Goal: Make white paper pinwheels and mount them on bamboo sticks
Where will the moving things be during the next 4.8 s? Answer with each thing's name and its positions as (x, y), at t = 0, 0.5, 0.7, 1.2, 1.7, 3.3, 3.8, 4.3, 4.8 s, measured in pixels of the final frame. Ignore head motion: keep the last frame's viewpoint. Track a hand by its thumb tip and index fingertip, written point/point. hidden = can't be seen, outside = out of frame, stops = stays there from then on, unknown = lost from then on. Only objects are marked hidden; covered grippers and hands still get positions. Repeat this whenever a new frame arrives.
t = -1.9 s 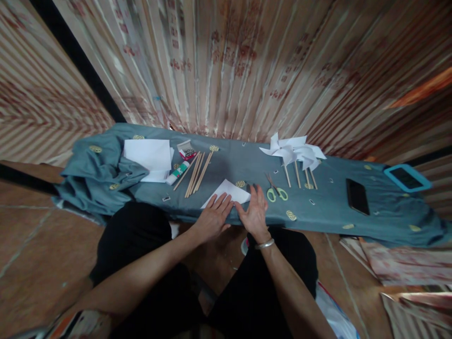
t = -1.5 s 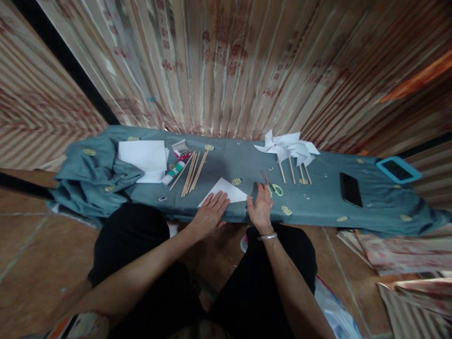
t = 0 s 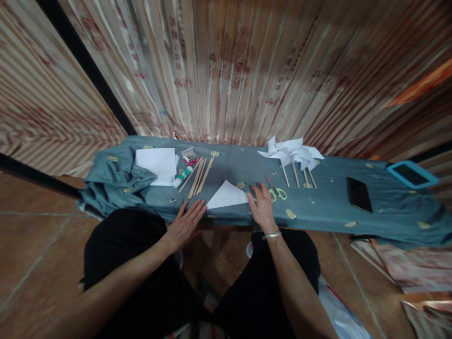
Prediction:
creased white paper square: (227, 195) (226, 195) (236, 180) (238, 181) (240, 185) (232, 164) stops
left hand: (198, 226)/(207, 207) (200, 225)/(207, 206) (205, 211)/(203, 190) (216, 175)/(215, 170) (232, 183)/(232, 195) (221, 166)/(220, 167) stops
right hand: (250, 195)/(251, 188) (244, 193)/(241, 192) (250, 188)/(249, 188) (255, 190)/(254, 189) (259, 192)/(257, 192) unknown

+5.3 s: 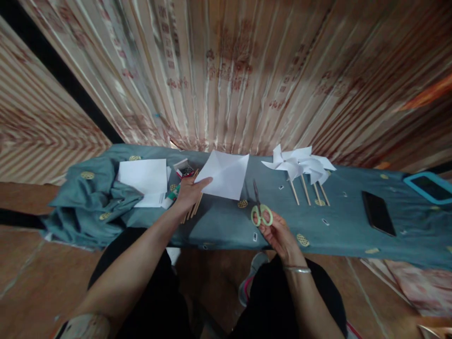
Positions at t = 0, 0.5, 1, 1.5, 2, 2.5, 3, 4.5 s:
creased white paper square: (223, 175) (226, 178) (232, 181) (233, 182) (232, 184) (232, 184) (236, 188) (240, 192)
scissors with light green handles: (259, 207) (254, 226) (250, 225) stops
left hand: (214, 179)/(212, 178) (218, 182)/(214, 178) (222, 186)/(219, 185) (223, 188)/(220, 185) (222, 188)/(219, 186) (222, 188)/(219, 187) (227, 192)/(223, 191) (229, 197)/(226, 196)
right hand: (264, 215)/(259, 210) (254, 233)/(242, 221) (249, 234)/(238, 224) (248, 234)/(239, 224) (245, 236)/(238, 225) (244, 235)/(239, 226) (244, 233)/(238, 225) (242, 232)/(241, 227)

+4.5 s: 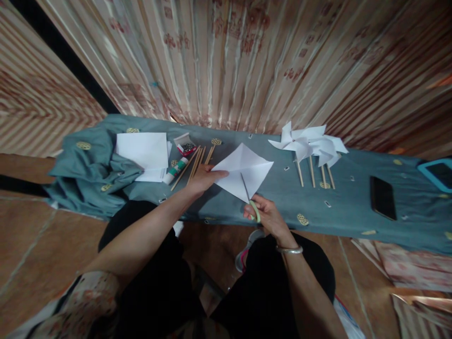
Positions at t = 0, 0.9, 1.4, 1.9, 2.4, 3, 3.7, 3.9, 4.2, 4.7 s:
creased white paper square: (242, 169) (235, 161) (241, 193) (243, 182) (244, 162) (234, 159) (222, 150) (213, 142) (217, 144) (219, 147)
scissors with light green handles: (249, 200) (256, 205) (278, 190) (271, 185) (269, 170) (260, 169) (247, 181) (239, 194) (232, 201) (232, 200)
left hand: (230, 174)/(227, 173) (224, 166)/(221, 164) (231, 188)/(228, 188) (232, 175)/(223, 155) (247, 204)/(245, 176) (233, 184)/(234, 181) (225, 167)/(220, 159) (219, 159)/(214, 153) (222, 162)/(217, 156) (225, 166)/(220, 160)
right hand: (242, 208)/(241, 203) (253, 218)/(249, 205) (267, 194)/(275, 178) (263, 187)/(268, 176) (258, 173)/(265, 167) (248, 170)/(250, 171) (241, 178)/(238, 182) (233, 197)/(228, 194) (225, 209)/(222, 206) (226, 207)/(223, 206)

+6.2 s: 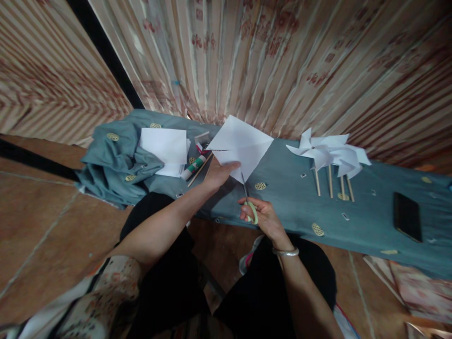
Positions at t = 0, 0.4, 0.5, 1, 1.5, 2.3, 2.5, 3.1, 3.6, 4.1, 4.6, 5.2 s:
creased white paper square: (239, 147) (240, 150) (240, 150) (241, 149) (244, 151) (245, 153) (248, 156) (248, 159) (249, 159) (249, 161) stops
left hand: (241, 164)/(235, 158) (241, 166)/(234, 158) (241, 166)/(234, 158) (242, 166)/(236, 156) (243, 168)/(239, 161) (246, 172)/(239, 164) (246, 174)/(241, 167) (247, 177)/(244, 171) (248, 178)/(244, 172) (248, 179)/(245, 174) (249, 180)/(246, 175) (249, 181)/(246, 178)

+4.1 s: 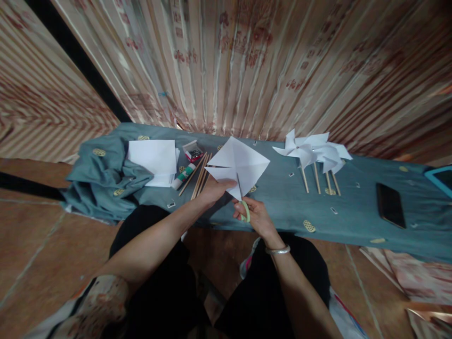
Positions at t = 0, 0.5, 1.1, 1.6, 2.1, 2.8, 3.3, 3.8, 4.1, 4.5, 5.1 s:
creased white paper square: (236, 166) (238, 168) (237, 168) (238, 168) (236, 164) (244, 175) (253, 190) (251, 167) (233, 172) (224, 157) (231, 160)
scissors with light green handles: (242, 199) (243, 199) (242, 198) (243, 199) (242, 202) (305, 188) (293, 190) (286, 185) (268, 184) (255, 191) (251, 207)
left hand: (237, 184)/(234, 179) (238, 185)/(235, 180) (238, 186)/(235, 183) (238, 186)/(235, 181) (237, 182)/(232, 177) (240, 192)/(236, 179) (244, 203)/(243, 192) (252, 192)/(252, 187) (246, 185)/(242, 182) (233, 172)/(227, 165) (236, 177)/(232, 173)
right hand: (233, 206)/(233, 207) (234, 205)/(233, 207) (233, 205)/(233, 207) (233, 204)/(236, 211) (236, 205)/(234, 211) (295, 188)/(288, 186) (277, 197)/(279, 190) (269, 183)/(274, 182) (254, 184)/(258, 183) (251, 192)/(244, 194) (249, 211)/(242, 215)

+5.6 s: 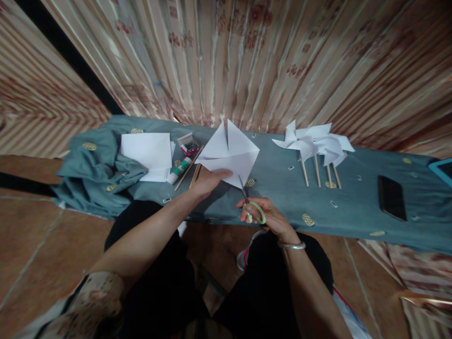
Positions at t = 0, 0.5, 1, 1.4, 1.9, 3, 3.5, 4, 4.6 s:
creased white paper square: (229, 155) (228, 156) (228, 155) (228, 155) (231, 157) (235, 162) (236, 164) stops
left hand: (236, 173)/(229, 167) (234, 173)/(228, 167) (233, 172)/(227, 166) (234, 172)/(227, 167) (236, 175)/(230, 171) (239, 181)/(235, 172) (240, 182)/(236, 173) stops

